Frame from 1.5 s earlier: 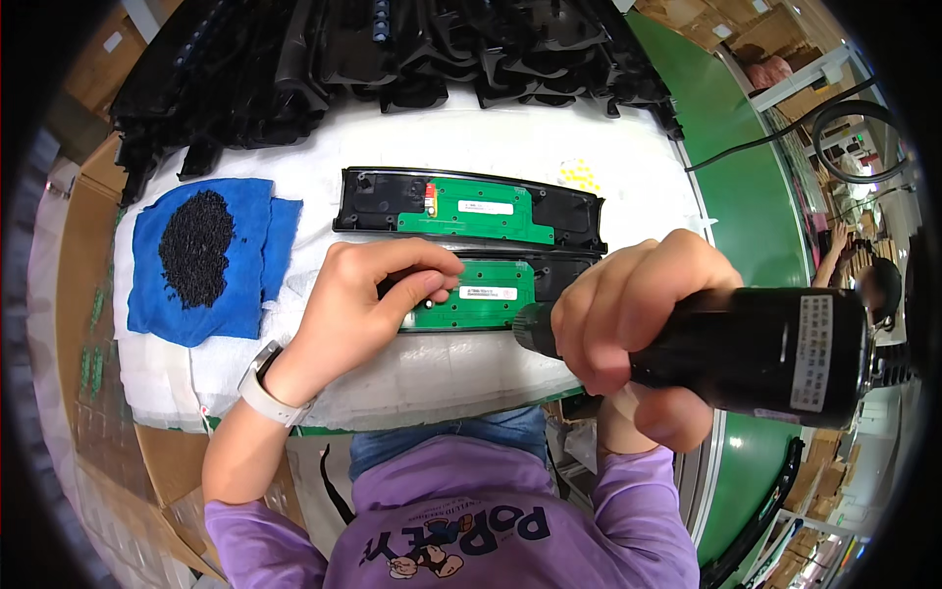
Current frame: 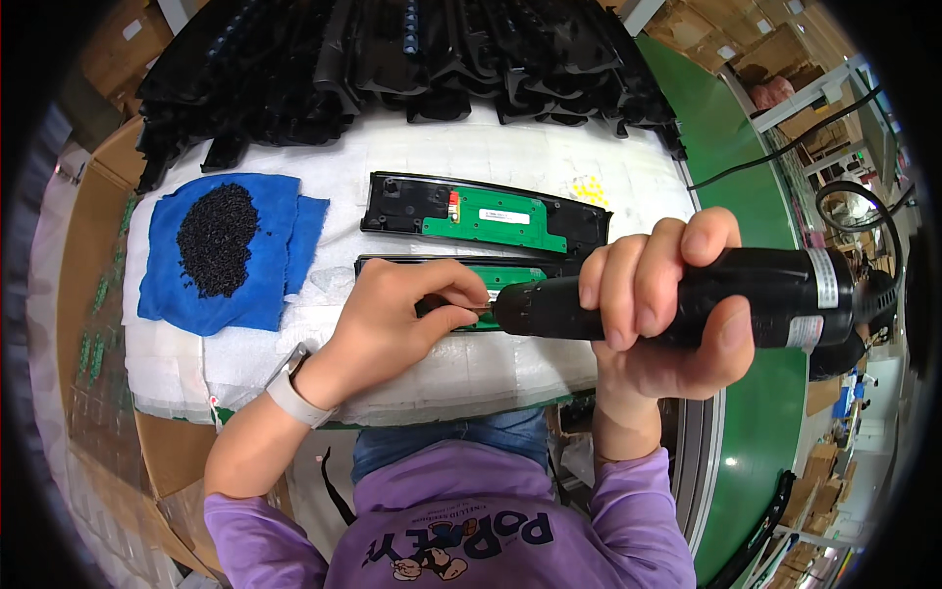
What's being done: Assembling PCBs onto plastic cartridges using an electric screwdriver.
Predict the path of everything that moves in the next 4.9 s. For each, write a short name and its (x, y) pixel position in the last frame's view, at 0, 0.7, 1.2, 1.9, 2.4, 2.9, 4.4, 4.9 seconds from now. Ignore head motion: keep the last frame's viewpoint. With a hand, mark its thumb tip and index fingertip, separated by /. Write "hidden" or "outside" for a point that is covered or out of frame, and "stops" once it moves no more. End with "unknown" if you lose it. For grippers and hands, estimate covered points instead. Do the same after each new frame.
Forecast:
black electric screwdriver: (684, 299) (744, 305) (739, 305) (736, 318) (682, 293) (640, 274) (670, 216) (669, 234)
black cartridge with fitted PCB: (486, 292) (486, 292) (486, 292) (486, 292) (486, 292) (486, 292) (486, 292) (508, 230)
black cartridge with fitted PCB: (487, 215) (487, 215) (487, 215) (487, 215) (487, 215) (487, 215) (487, 215) (509, 192)
left hand: (471, 314)/(478, 296) (454, 280)/(464, 283) (459, 288)/(467, 282) (461, 289)/(470, 276) (469, 309)/(476, 298) (438, 271)/(448, 247) (430, 339)/(443, 265) (436, 202)/(429, 177)
right hand: (756, 315)/(698, 242) (749, 322)/(716, 249) (691, 324)/(688, 262) (750, 342)/(720, 265) (808, 304)/(770, 236) (759, 268)/(659, 181) (645, 226)/(665, 205) (596, 238)/(612, 178)

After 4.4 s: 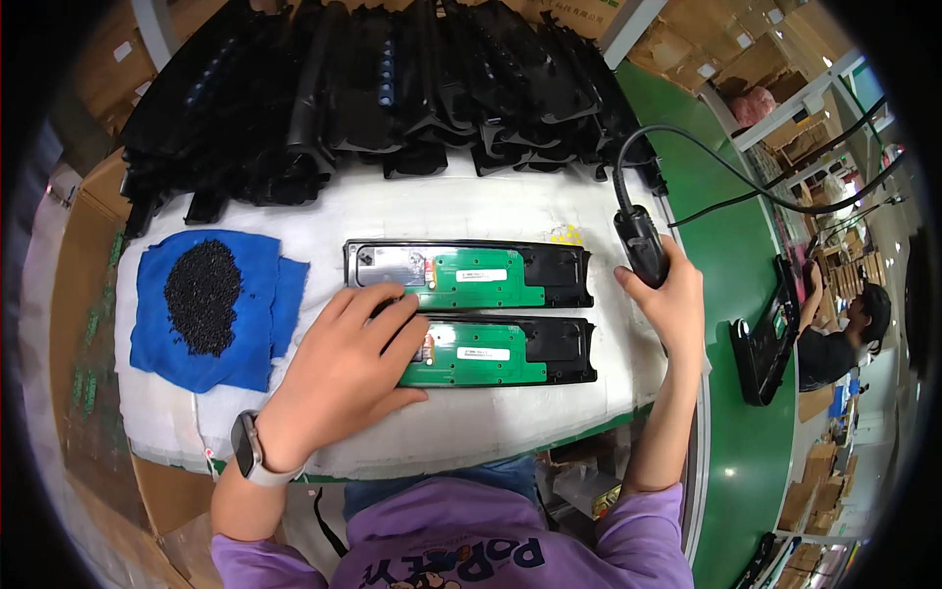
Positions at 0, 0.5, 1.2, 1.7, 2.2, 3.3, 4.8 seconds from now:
black electric screwdriver: (649, 262) (648, 282) stops
black cartridge with fitted PCB: (471, 350) (494, 285) (576, 332) (760, 282) (756, 330) (822, 400) (822, 400)
black cartridge with fitted PCB: (468, 274) (487, 249) (588, 272) (762, 253) hidden hidden hidden
left hand: (414, 396)/(423, 328) (415, 267)/(407, 243) (287, 233)/(289, 233) (339, 249)/(336, 246) (177, 151)/(152, 131) (199, 101)/(201, 84) (424, 402)/(413, 356)
right hand: (624, 274)/(644, 250) (572, 297)/(589, 235) (610, 362)/(651, 295) (747, 285)/(763, 276) (753, 322)/(753, 316) (696, 280)/(707, 273) (507, 351)/(497, 293)

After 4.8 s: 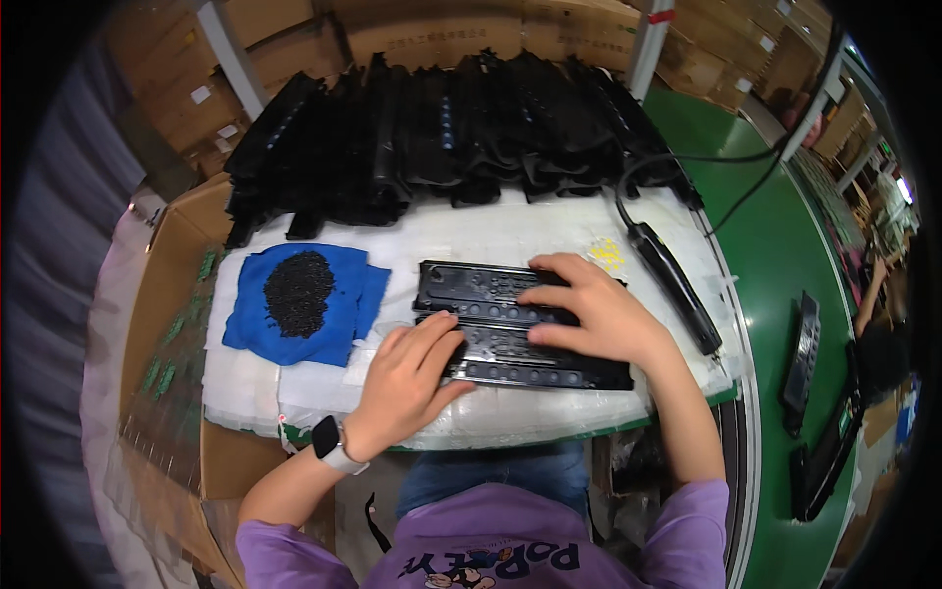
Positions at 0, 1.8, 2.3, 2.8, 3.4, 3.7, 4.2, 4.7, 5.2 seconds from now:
black plastic cartridge: (508, 292) (517, 252) stops
black plastic cartridge: (523, 358) (527, 287) stops
black plastic cartridge: hidden hidden hidden (297, 119) (299, 121) (300, 126) (346, 132) (525, 343) (510, 346)
black plastic cartridge: hidden hidden hidden (300, 112) (303, 112) (304, 118) (347, 116) (527, 353) (562, 351)
left hand: (468, 387)/(460, 343) (284, 157)/(252, 126) (290, 149)/(254, 124) (298, 150)/(260, 118) (318, 151)/(274, 120) (309, 152)/(270, 124) (341, 213)/(308, 130) (492, 397)/(530, 309) (444, 398)/(420, 323)
right hand: (540, 344)/(532, 295) (551, 362)/(550, 306) (554, 362)/(552, 307) (555, 362)/(552, 306) (556, 363)/(554, 306) (553, 362)/(551, 306) (546, 321)/(548, 266) (587, 384)/(589, 323) (625, 399)/(643, 345)

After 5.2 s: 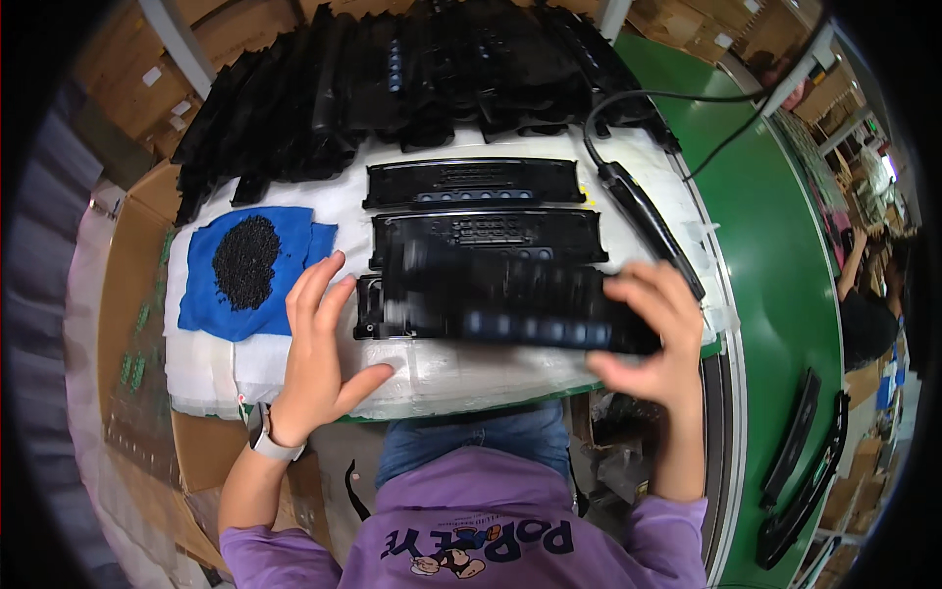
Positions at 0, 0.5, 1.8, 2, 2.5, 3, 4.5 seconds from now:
black plastic cartridge: (518, 300) (487, 361) stops
left hand: (389, 361)/(352, 278) (170, 361)/(152, 345) (152, 373)/(142, 368) (138, 378)/(130, 376) (133, 333)/(124, 338) (156, 326)/(146, 324) (287, 337)/(329, 295)
right hand: (593, 354)/(612, 292) (540, 393)/(536, 338) (276, 419)/(229, 364) (281, 422)/(235, 368) (251, 399)/(225, 366) (244, 407)/(223, 379) (341, 342)/(297, 315)

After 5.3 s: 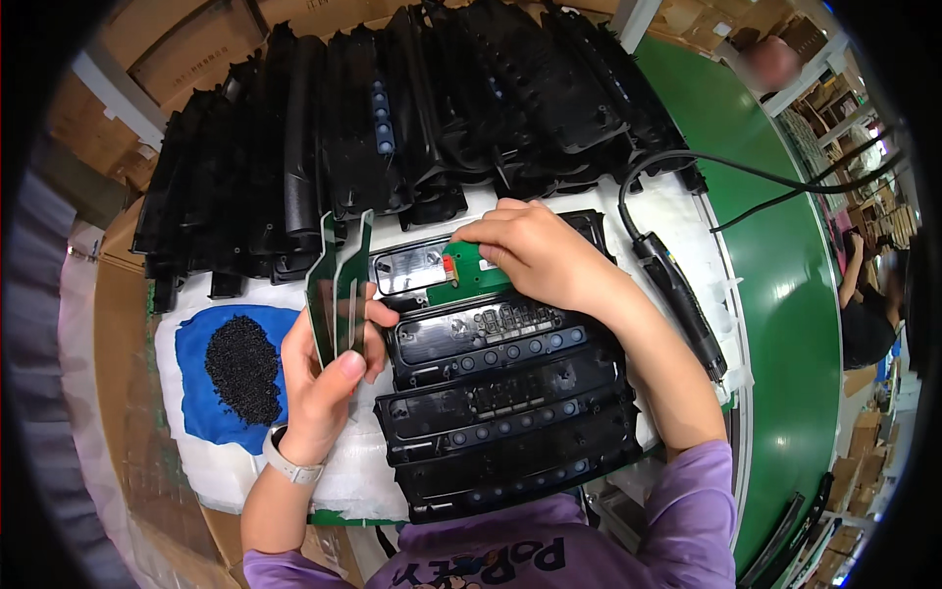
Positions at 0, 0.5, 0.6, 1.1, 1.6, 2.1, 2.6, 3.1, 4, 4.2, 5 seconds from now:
green circuit board: (353, 294) (364, 307) (370, 306) (396, 293) (432, 343) (514, 337) stops
green circuit board: (322, 294) (335, 310) (342, 307) (369, 299) (375, 314) (375, 317) (385, 318) (393, 335) (501, 416) stops
left hand: (361, 356)/(367, 288) (372, 370)/(369, 295) (382, 373)/(375, 295) (407, 342)/(385, 282) (397, 364)/(408, 308) (406, 356)/(408, 309) (424, 363)/(415, 312) (432, 385)/(417, 313) (457, 406)/(461, 386) (456, 409)/(461, 392) (228, 526)/(210, 533)
right hand: (484, 254)/(461, 239) (486, 268)/(487, 228) (488, 266)/(489, 228) (472, 273)/(476, 244) (450, 346)/(427, 329) (539, 310)/(529, 298) (540, 324)/(532, 299) (529, 327)/(513, 287) (526, 413)/(506, 390) (526, 408)/(511, 381) (542, 393)/(534, 354)

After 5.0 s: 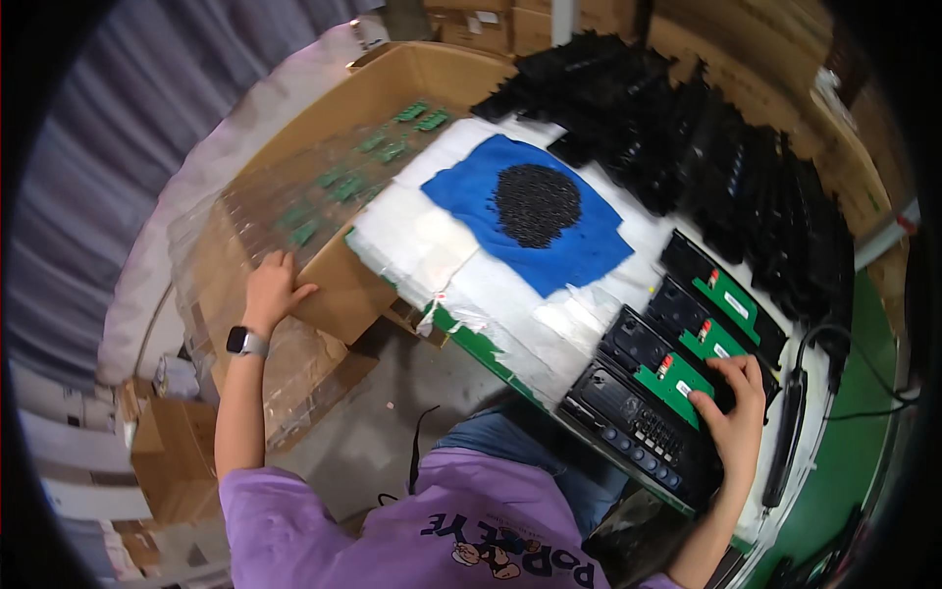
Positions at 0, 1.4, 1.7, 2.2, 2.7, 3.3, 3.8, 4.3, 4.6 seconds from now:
green circuit board: hidden hidden hidden hidden hidden (381, 182) (670, 419) (651, 446) (656, 441)
clear plastic tray: (287, 258) (269, 388) (292, 377) stops
left hand: (313, 279)/(289, 266) (189, 336)/(187, 335) (208, 271)/(207, 263) (385, 216)/(386, 213) (375, 213)/(375, 209) (369, 187)/(386, 176) (596, 437)/(626, 417) (579, 439)/(619, 410) (581, 437)/(617, 420)
right hand: (699, 399)/(719, 366) (713, 379)/(727, 355) (714, 389)/(727, 364) (742, 439)/(762, 420) (749, 433)/(763, 419) (719, 385)/(726, 363) (691, 435)/(696, 411) (674, 455)/(676, 437) (675, 459)/(694, 429)

